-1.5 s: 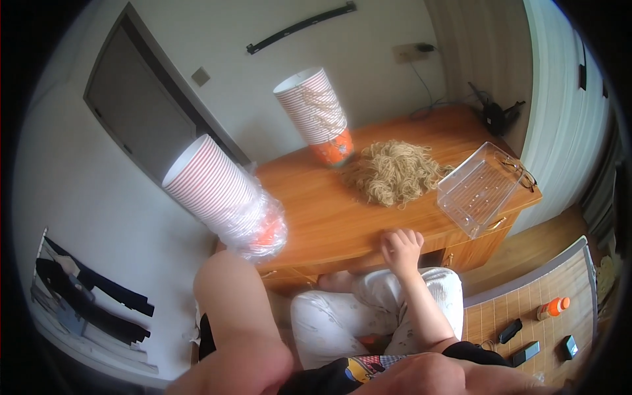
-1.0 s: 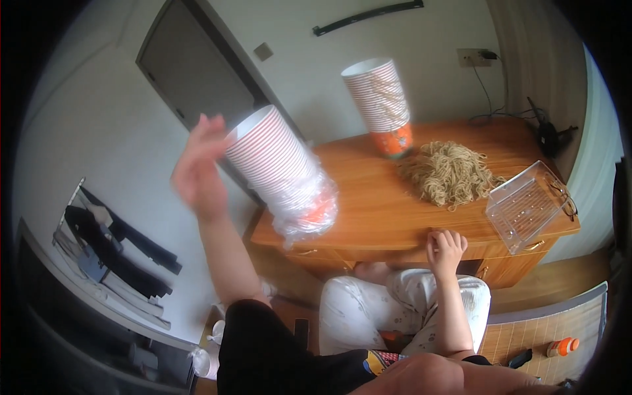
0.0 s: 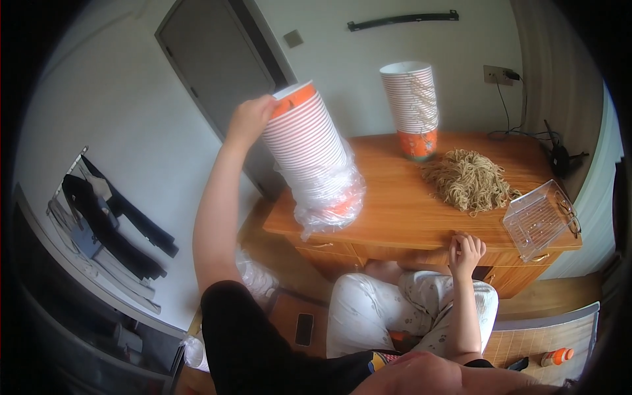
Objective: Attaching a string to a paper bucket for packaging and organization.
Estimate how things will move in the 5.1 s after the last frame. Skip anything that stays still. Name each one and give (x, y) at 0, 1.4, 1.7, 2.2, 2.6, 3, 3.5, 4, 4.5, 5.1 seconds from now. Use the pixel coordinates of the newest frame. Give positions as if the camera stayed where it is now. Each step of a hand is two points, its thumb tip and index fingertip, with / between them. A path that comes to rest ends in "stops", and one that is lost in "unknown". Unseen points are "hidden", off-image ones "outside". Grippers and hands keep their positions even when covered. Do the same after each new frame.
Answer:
orange paper bucket with white interior: (291, 100) (416, 209) (410, 206) stops
piece of tan twine: hidden hidden hidden (492, 209) (501, 212) (565, 214) (501, 241) (415, 264) (410, 254) (418, 261)
left hand: (273, 104)/(274, 103) (391, 228)/(391, 218) (383, 225)/(391, 210) (334, 282)/(329, 264) (372, 271)/(369, 255) (373, 272)/(369, 264) (391, 278)/(402, 269) (406, 263)/(414, 270) (402, 257)/(408, 263) (412, 263)/(417, 266)
right hand: (456, 240)/(457, 239) (477, 229)/(482, 219) (479, 215)/(478, 210) (482, 222)/(484, 220) (501, 233)/(505, 231) (595, 241)/(597, 235) (484, 295)/(489, 289) (415, 262)/(417, 259) (412, 256)/(420, 237) (418, 251)/(443, 246)

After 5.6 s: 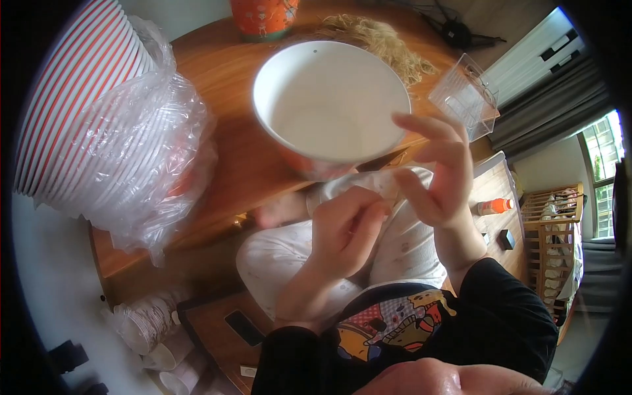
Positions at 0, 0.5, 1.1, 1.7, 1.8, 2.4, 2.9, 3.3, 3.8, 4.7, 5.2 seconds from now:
piece of tan twine: (395, 205) (363, 199) (357, 184) (358, 178) (359, 177) (359, 177) (365, 180) (355, 182) (351, 184) (362, 186) (363, 187)
left hand: (377, 208)/(380, 209) (348, 195)/(349, 197) (354, 190)/(353, 188) (360, 189)/(359, 184) (360, 189)/(361, 184) (364, 192)/(354, 191) (360, 216)/(356, 195) (334, 197)/(343, 189) (339, 199)/(334, 194) (357, 202)/(354, 196) (355, 206)/(355, 198)
right hand: (396, 167)/(415, 150) (382, 169)/(388, 157) (382, 171)/(388, 158) (371, 189)/(374, 165) (369, 189)/(372, 165) (368, 192)/(373, 152) (360, 256)/(378, 211) (351, 255)/(364, 236) (346, 239)/(352, 197) (375, 213)/(386, 193) (371, 210)/(378, 194)

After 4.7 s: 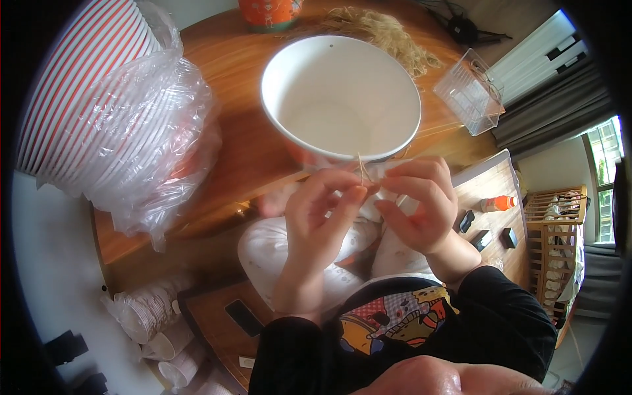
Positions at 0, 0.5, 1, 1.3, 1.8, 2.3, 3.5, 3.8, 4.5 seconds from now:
piece of tan twine: (364, 173) (365, 173) (368, 172) (364, 173) (352, 169) (354, 169) (358, 167) stops
left hand: (359, 188)/(356, 182) (357, 193)/(357, 184) (365, 205)/(364, 185) (358, 195)/(353, 179) (343, 188)/(339, 181) (342, 190)/(334, 180) (338, 193)/(341, 187) (341, 194)/(341, 188) (342, 192)/(346, 187)
right hand: (377, 200)/(388, 180) (373, 198)/(380, 181) (370, 203)/(374, 189) (368, 192)/(371, 179) (359, 186)/(355, 173) (351, 202)/(353, 180) (359, 186)/(393, 202) (360, 189)/(393, 202) (373, 184)/(396, 203)

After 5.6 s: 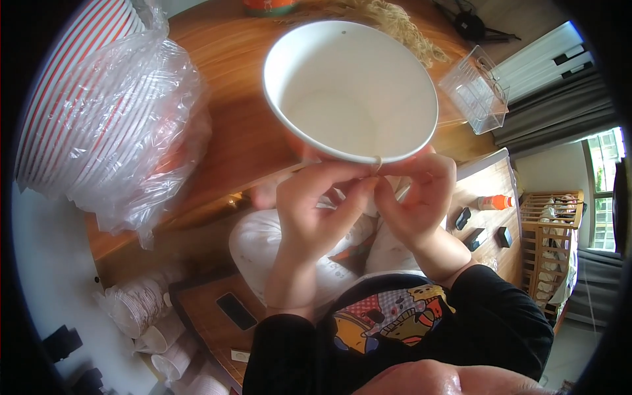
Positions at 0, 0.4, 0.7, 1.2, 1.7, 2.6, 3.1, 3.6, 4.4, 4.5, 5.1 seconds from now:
orange paper bucket with white interior: (350, 95) (347, 92) (348, 92) (349, 91) (349, 90) (346, 90) (342, 86) (332, 78) (354, 109) (373, 138) (390, 191)
piece of tan twine: (378, 168) (378, 166) (378, 168) (373, 167) (371, 165) (377, 168) (374, 175) (359, 189) (474, 232) (472, 226) (452, 187)
left hand: (367, 182)/(365, 169) (359, 175)/(360, 163) (363, 178)/(363, 166) (361, 179)/(358, 171) (358, 176)/(355, 173) (380, 190)/(376, 179) (368, 160)/(365, 153) (354, 145)/(335, 141) (340, 190)/(338, 188) (339, 210)/(336, 209) (293, 186)/(281, 148)
right hand: (373, 180)/(404, 164) (368, 177)/(397, 164) (367, 185)/(399, 171) (374, 188)/(411, 178) (377, 191)/(415, 180) (369, 204)/(406, 186) (354, 224)/(385, 212) (361, 233)/(389, 227) (569, 245)/(580, 249) (561, 210)/(573, 216) (506, 172)/(493, 167)

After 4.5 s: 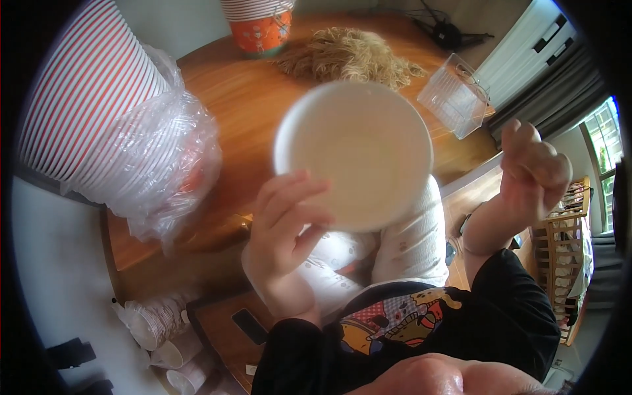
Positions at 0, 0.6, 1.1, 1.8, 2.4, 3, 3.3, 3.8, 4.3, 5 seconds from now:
orange paper bucket with white interior: (354, 156) (369, 197) (341, 131) (314, 122) stops
piece of tan twine: (431, 213) (415, 184) (326, 142) (318, 149) (310, 129) (349, 117) (347, 114) (343, 122) stops
left hand: (324, 216)/(319, 213) (284, 197)/(274, 169) (271, 204)/(289, 206) (328, 205)/(338, 189) (369, 216)/(378, 200) (347, 199)/(372, 164) (343, 188)/(370, 199) (363, 198)/(372, 189) (374, 208)/(374, 202) (345, 197)/(361, 200)
right hand: (521, 181)/(532, 183) (462, 162)/(450, 160) (402, 168)/(391, 156) (374, 173)/(362, 153) (375, 153)/(361, 135) (410, 146)/(391, 125) (413, 143)/(396, 123) (364, 208)/(366, 175) (371, 210)/(382, 168) (391, 170)/(404, 111)

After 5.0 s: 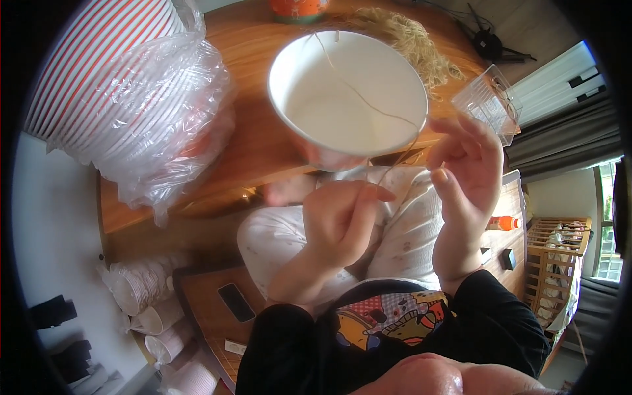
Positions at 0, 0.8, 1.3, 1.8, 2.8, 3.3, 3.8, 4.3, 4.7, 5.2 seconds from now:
piece of tan twine: (383, 113) (367, 105) (366, 102) (366, 114) (369, 114) (364, 117) (365, 119) (362, 118) (359, 114) (357, 120)
left hand: (370, 191)/(387, 198) (369, 177)/(382, 182) (366, 175)/(364, 172) (352, 177)/(366, 165) (360, 178)/(354, 163) (360, 177)/(355, 160) (360, 181)/(355, 158) (363, 181)/(360, 159) (358, 175)/(351, 160) (349, 178)/(345, 169)
right hand: (432, 175)/(458, 115) (389, 172)/(375, 140) (396, 174)/(392, 140) (383, 225)/(387, 205) (380, 180)/(395, 164) (376, 188)/(392, 170) (377, 179)/(392, 159) (377, 179)/(388, 163) (371, 178)/(381, 163) (360, 177)/(376, 161)

